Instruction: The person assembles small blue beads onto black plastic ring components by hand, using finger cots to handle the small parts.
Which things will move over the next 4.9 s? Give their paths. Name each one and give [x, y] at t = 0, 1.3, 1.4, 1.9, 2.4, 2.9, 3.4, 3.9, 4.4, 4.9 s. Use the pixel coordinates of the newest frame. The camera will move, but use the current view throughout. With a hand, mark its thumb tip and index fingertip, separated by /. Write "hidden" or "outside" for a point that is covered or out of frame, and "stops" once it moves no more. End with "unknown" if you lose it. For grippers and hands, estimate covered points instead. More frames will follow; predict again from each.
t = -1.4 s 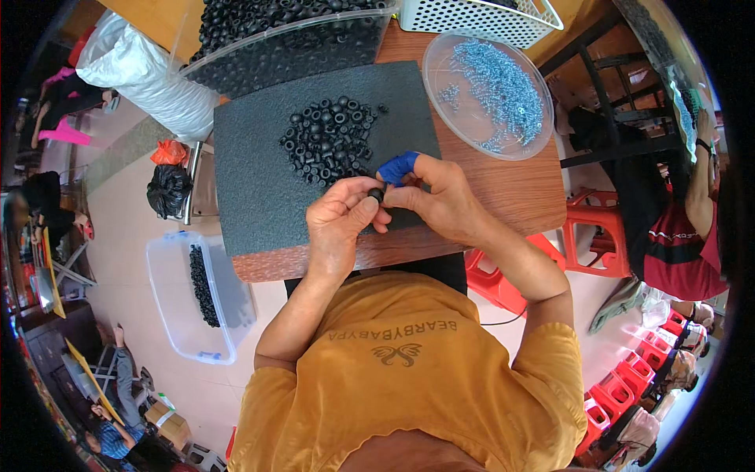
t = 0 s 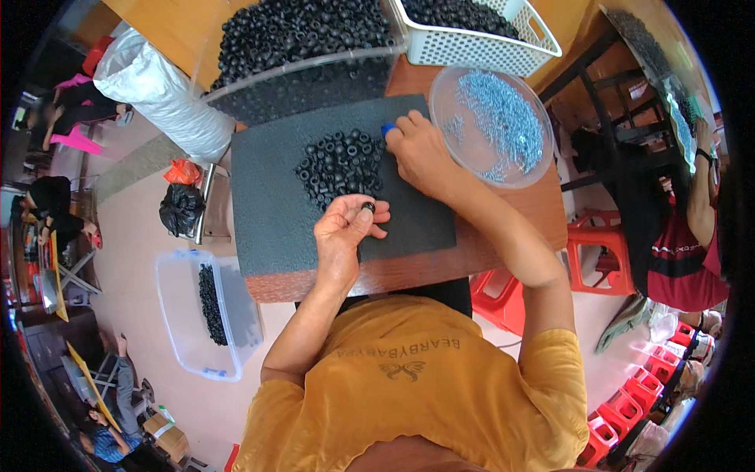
black plastic ring: [368, 208] [368, 217] [369, 217] [386, 227] stops
left hand: [368, 207]/[371, 200] [373, 223]/[370, 209] [373, 223]/[370, 209] [384, 231]/[386, 216] [388, 236]/[390, 221] stops
right hand: [401, 148]/[399, 144] [386, 239]/[387, 224] [385, 239]/[387, 223] [403, 223]/[407, 205] [406, 228]/[410, 208] [405, 231]/[412, 211] [402, 230]/[408, 211] [402, 231]/[408, 212] stops

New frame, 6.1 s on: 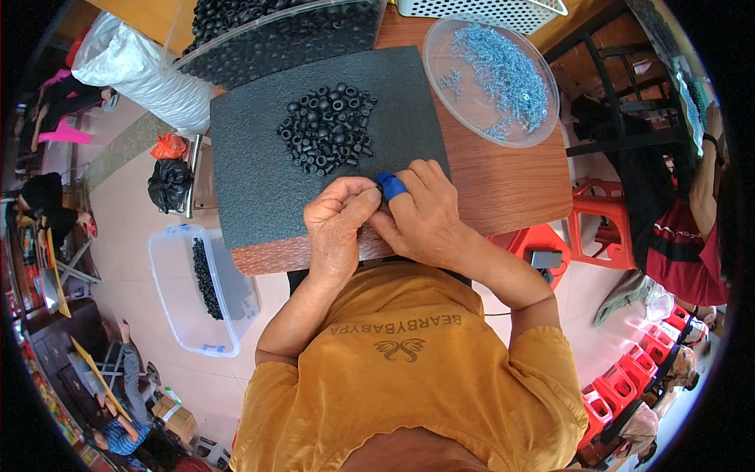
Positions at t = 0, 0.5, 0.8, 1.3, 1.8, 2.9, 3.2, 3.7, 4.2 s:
left hand: [369, 189]/[373, 187] [371, 199]/[384, 199] [377, 197]/[392, 205] [371, 203]/[384, 204] [345, 154]/[343, 137] [328, 156]/[322, 147] [323, 150]/[317, 140] [332, 108]/[334, 97] [316, 112]/[312, 102]
right hand: [380, 210]/[399, 207] [388, 212]/[409, 212] [390, 214]/[412, 214] [386, 199]/[417, 201] outside [471, 86]/[476, 84] [473, 85]/[471, 83] [470, 84]/[469, 83] [478, 86]/[492, 89]

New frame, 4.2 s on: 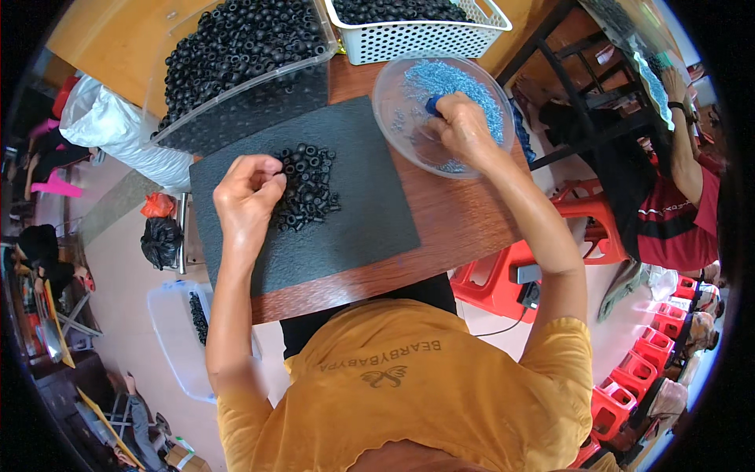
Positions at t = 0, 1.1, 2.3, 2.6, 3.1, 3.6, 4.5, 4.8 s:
black plastic ring: [281, 172] [346, 241] [337, 226] [340, 229] [342, 235] [344, 242] [347, 257] [341, 255]
left hand: [280, 175]/[276, 166] [342, 239]/[347, 232] [334, 229]/[337, 220] [336, 232]/[343, 224] [346, 243]/[338, 226] [347, 246]/[345, 232] [362, 266]/[351, 247] [348, 262]/[340, 243]
right hand: [431, 121]/[445, 122] [431, 125]/[435, 123] [355, 246]/[344, 225] [353, 245]/[349, 230] [358, 234]/[358, 216] [359, 238]/[359, 222] [353, 255]/[358, 232] [348, 245]/[351, 236]

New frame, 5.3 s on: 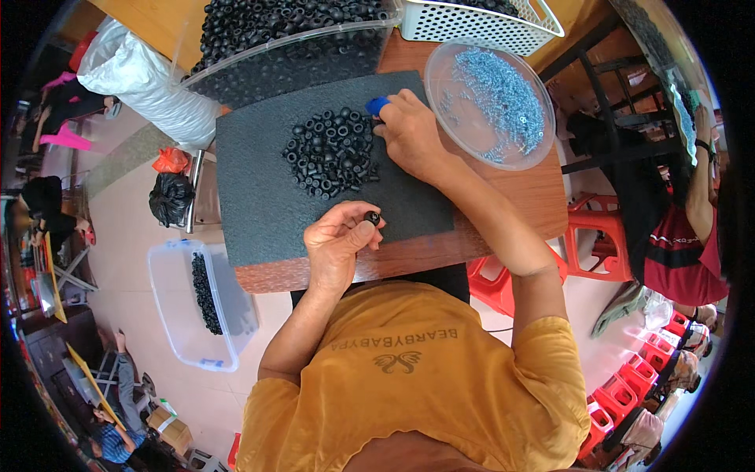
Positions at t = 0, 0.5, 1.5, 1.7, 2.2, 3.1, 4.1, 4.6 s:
black plastic ring: [372, 218] [366, 196] [367, 200] hidden hidden [365, 195] [382, 205] [387, 212]
left hand: [370, 222]/[372, 211] [366, 198]/[369, 190] [370, 199]/[371, 190] [365, 200]/[365, 191] [367, 200]/[368, 191] [363, 200]/[367, 190] [386, 215]/[381, 195] [390, 218]/[386, 201]
right hand: [382, 127]/[381, 114] [392, 202]/[398, 186] [383, 217]/[386, 205] [382, 223]/[379, 205] [384, 220]/[379, 202] [387, 226]/[384, 206] [399, 205]/[402, 180] [400, 211]/[402, 186]

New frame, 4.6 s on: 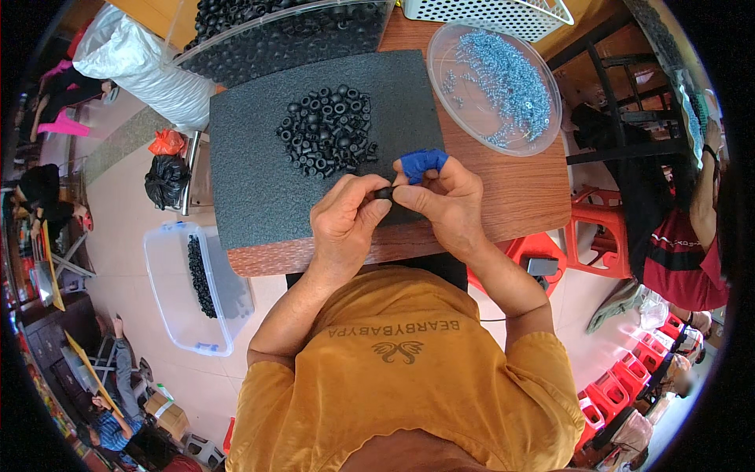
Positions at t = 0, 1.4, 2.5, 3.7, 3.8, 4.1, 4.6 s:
left hand: [387, 201]/[383, 183] [394, 201]/[393, 193] [375, 187]/[388, 192] [387, 204]/[393, 197] [389, 203]/[395, 196] [382, 198]/[391, 190] [378, 188]/[382, 173]
right hand: [397, 193]/[400, 167] [407, 196]/[408, 184] [392, 204]/[404, 185] [406, 203]/[418, 204] [407, 200]/[416, 200] [408, 190]/[414, 186] [396, 185]/[403, 185]

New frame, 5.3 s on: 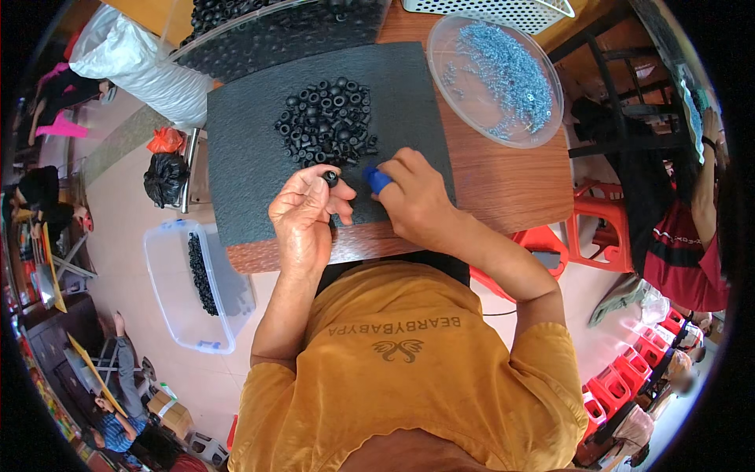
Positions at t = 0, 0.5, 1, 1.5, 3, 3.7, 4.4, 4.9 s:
black plastic ring: [330, 178] [369, 170] [370, 169] [366, 170] [375, 181] stops
small black plastic insert: [369, 171] hidden hidden hidden [388, 178] hidden hidden hidden
left hand: [317, 177]/[332, 170] [361, 169]/[373, 164] [361, 172]/[366, 160] [360, 169]/[366, 164] [364, 179]/[374, 172] [375, 185]/[375, 168] [381, 191]/[380, 172] [379, 191]/[382, 172]
right hand: [385, 197]/[387, 188] [384, 192]/[389, 174] [383, 198]/[389, 176] [381, 192]/[384, 171] [398, 185]/[402, 169] stops

